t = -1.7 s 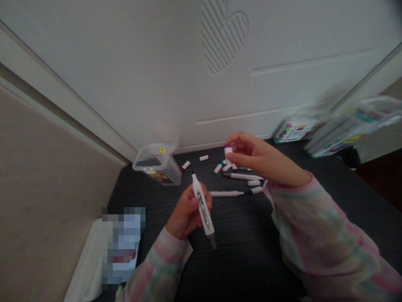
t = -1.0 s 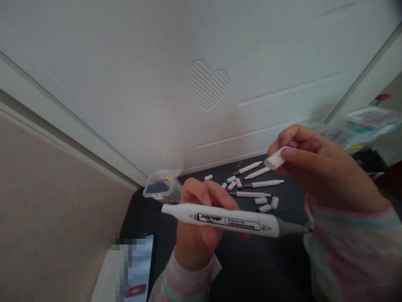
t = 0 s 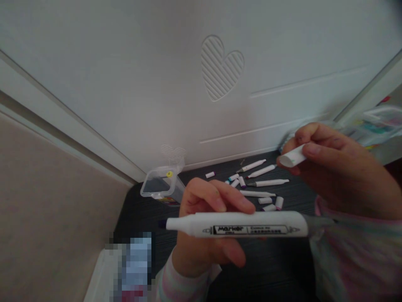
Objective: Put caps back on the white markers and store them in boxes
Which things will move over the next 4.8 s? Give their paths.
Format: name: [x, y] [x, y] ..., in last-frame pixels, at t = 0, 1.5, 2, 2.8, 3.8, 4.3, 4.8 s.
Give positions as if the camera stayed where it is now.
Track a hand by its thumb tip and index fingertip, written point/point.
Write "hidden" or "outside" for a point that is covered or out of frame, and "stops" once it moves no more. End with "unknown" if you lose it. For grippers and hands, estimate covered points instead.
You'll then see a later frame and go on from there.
white dual-tip marker: [245, 225] [228, 182] [226, 185] [219, 193] [233, 208] [234, 206] [205, 179]
white cap with purple end: [294, 156] [275, 164] [260, 175] [255, 189] [268, 212] [265, 207] [199, 157]
right hand: [297, 149]/[304, 148] [276, 176]/[276, 161] [264, 184]/[258, 173] [263, 205]/[249, 178] [248, 159]/[237, 174] [244, 157]/[237, 172] [241, 171]/[234, 164]

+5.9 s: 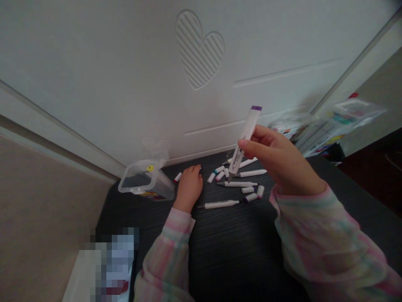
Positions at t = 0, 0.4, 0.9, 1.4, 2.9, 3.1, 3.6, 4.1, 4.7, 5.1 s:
white dual-tip marker: [242, 147] [249, 144] [259, 139] [266, 144] [256, 144] [254, 144] [262, 146] [260, 145] [245, 151] [233, 159]
white cap with purple end: [254, 117] [268, 110] [278, 105] [283, 105] [297, 119] [296, 118] [314, 120] [311, 121] [296, 137] [286, 155]
white cap with purple end: hidden [199, 175] [209, 176] [219, 186] [196, 169] [195, 168] [193, 173] [196, 169] [195, 166] [178, 162]
left hand: [199, 176]/[203, 167] [198, 178]/[201, 172] [208, 179]/[207, 161] [221, 193]/[225, 172] [197, 166]/[194, 162] [196, 169]/[193, 164] [190, 174]/[189, 168] [196, 174]/[189, 166] [202, 172]/[195, 161] [191, 166]/[183, 150]
right hand: [236, 143]/[237, 145] [249, 132]/[253, 142] [259, 127]/[263, 137] [270, 123]/[276, 139] [264, 130]/[265, 139] [263, 129]/[263, 140] [269, 129]/[266, 141] [265, 132]/[261, 141] [244, 151]/[239, 147] [236, 163]/[231, 152]

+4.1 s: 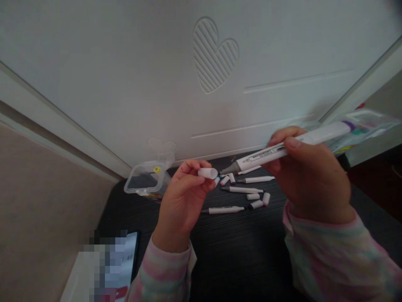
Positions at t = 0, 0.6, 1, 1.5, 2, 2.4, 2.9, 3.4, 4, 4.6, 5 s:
white dual-tip marker: [276, 152] [260, 158] [248, 165] [219, 173] [240, 207] [238, 210] [236, 202] [229, 184] [245, 205] [253, 208] [243, 200]
white cap with purple end: [335, 131] [316, 146] [306, 164] [273, 184] [235, 259] [213, 260] [208, 244] [195, 203] [212, 214] [217, 217] [209, 207]
white cap with purple end: [208, 174] [208, 170] [194, 165] [169, 162] [244, 156] [256, 164] [258, 162] [263, 162] [283, 194] [291, 198] [278, 193]
left hand: [206, 178]/[199, 170] [212, 176]/[207, 165] [203, 170]/[195, 154] [205, 170]/[209, 162] [246, 188]/[252, 192] [246, 191]/[253, 200] [240, 187]/[247, 188] [223, 198]/[227, 182] [235, 217]/[245, 208] [240, 219]/[250, 214] [232, 210]/[235, 202]
right hand: [281, 139]/[278, 148] [258, 157]/[253, 153] [251, 169]/[245, 158] [231, 190]/[223, 164] [252, 165]/[240, 141] [247, 182]/[243, 150] [246, 186]/[245, 149] [254, 168]/[246, 151] [290, 131]/[251, 159] [292, 136]/[267, 175] [291, 128]/[259, 160]

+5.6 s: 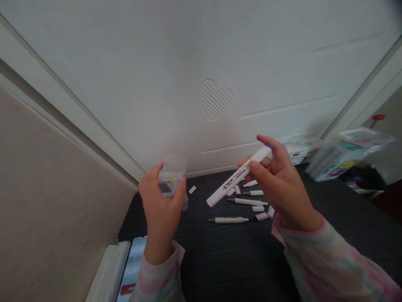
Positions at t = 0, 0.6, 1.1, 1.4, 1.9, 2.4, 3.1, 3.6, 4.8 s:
white dual-tip marker: [240, 174] [248, 163] [254, 166] [236, 188] [211, 198] [205, 203] [203, 203] [195, 195] hidden
white cap with purple end: [214, 199] [221, 181] [217, 187] [202, 198] hidden hidden hidden hidden hidden
white cap with purple end: [263, 153] [272, 145] [283, 148] [267, 176] [227, 194] [218, 199] [214, 201] [201, 187] [169, 171]
clear plastic box with hinged lid: [170, 186] [173, 192] [211, 197] [209, 205] [210, 209] [206, 206] [206, 208] [193, 193] [170, 185]
left hand: [183, 180]/[164, 164] [182, 184]/[160, 162] [207, 211]/[205, 172] [210, 228]/[195, 188] [208, 236]/[195, 191] [210, 229]/[197, 186] [208, 231]/[194, 191] [200, 211]/[174, 171] [175, 181]/[165, 184]
right hand: [249, 163]/[257, 139] [264, 150]/[271, 132] [273, 153]/[282, 133] [247, 194]/[250, 164] [230, 207]/[211, 182] [229, 210]/[209, 194] [237, 204]/[221, 198] [235, 201]/[223, 192] [232, 194]/[223, 189]

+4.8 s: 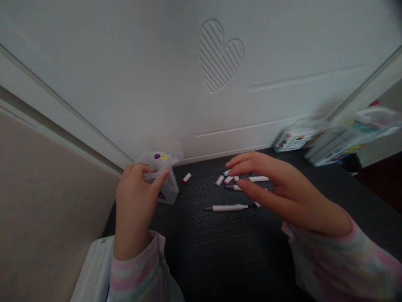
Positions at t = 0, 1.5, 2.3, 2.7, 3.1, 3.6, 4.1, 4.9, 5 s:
white cap with purple end: [158, 158] [161, 161] [167, 159] [161, 168] [154, 173] [153, 174] [155, 181] [161, 186] [162, 187]
clear plastic box with hinged lid: [160, 174] [165, 179] [172, 179] [168, 183] [163, 187] stops
left hand: [166, 170]/[154, 173] [170, 171]/[159, 180] [180, 177]/[169, 179] [175, 182]/[160, 191] [157, 177]/[155, 180] [156, 175]/[152, 172] [157, 177]/[155, 179] [162, 179]/[163, 182] [162, 178]/[164, 183]
right hand: [241, 186]/[228, 179] [235, 191]/[223, 184] [231, 190]/[221, 184] stops

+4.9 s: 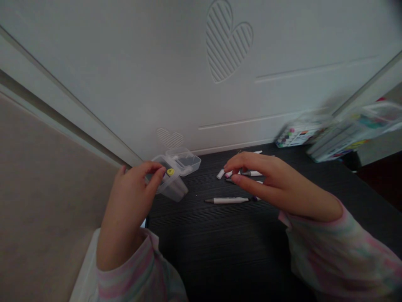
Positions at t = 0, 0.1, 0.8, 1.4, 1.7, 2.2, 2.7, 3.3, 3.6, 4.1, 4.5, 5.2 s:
white dual-tip marker: [228, 200] [228, 200] [228, 200] [228, 200] [234, 199] [246, 189] [235, 194] [223, 193] [233, 188] stops
white cap with violet end: hidden hidden [261, 198] [262, 196] [263, 195] [265, 194] [269, 162] [303, 130] [366, 112] outside outside [344, 122]
white dual-tip marker: hidden hidden [249, 181] [249, 181] [249, 181] [249, 181] [249, 181] [249, 181] [249, 181] [256, 177] [254, 178] [256, 164]
left hand: [164, 170]/[165, 173] [164, 169]/[166, 174] [202, 178]/[206, 176] [227, 201]/[229, 195] [229, 199]/[232, 200] [243, 193]/[245, 184] [235, 189]/[239, 178] [217, 192]/[223, 196] [229, 188]/[231, 185] [249, 180]/[250, 181] [245, 178]/[247, 179] [242, 176]/[248, 169]
right hand: [234, 180]/[224, 176] [234, 180]/[224, 175] [275, 161]/[264, 159] [262, 196]/[256, 195] [264, 203]/[256, 199] [262, 198]/[255, 192] [270, 158]/[270, 150] [309, 130]/[316, 119] [364, 111]/[381, 102] outside outside [342, 123]/[350, 111]

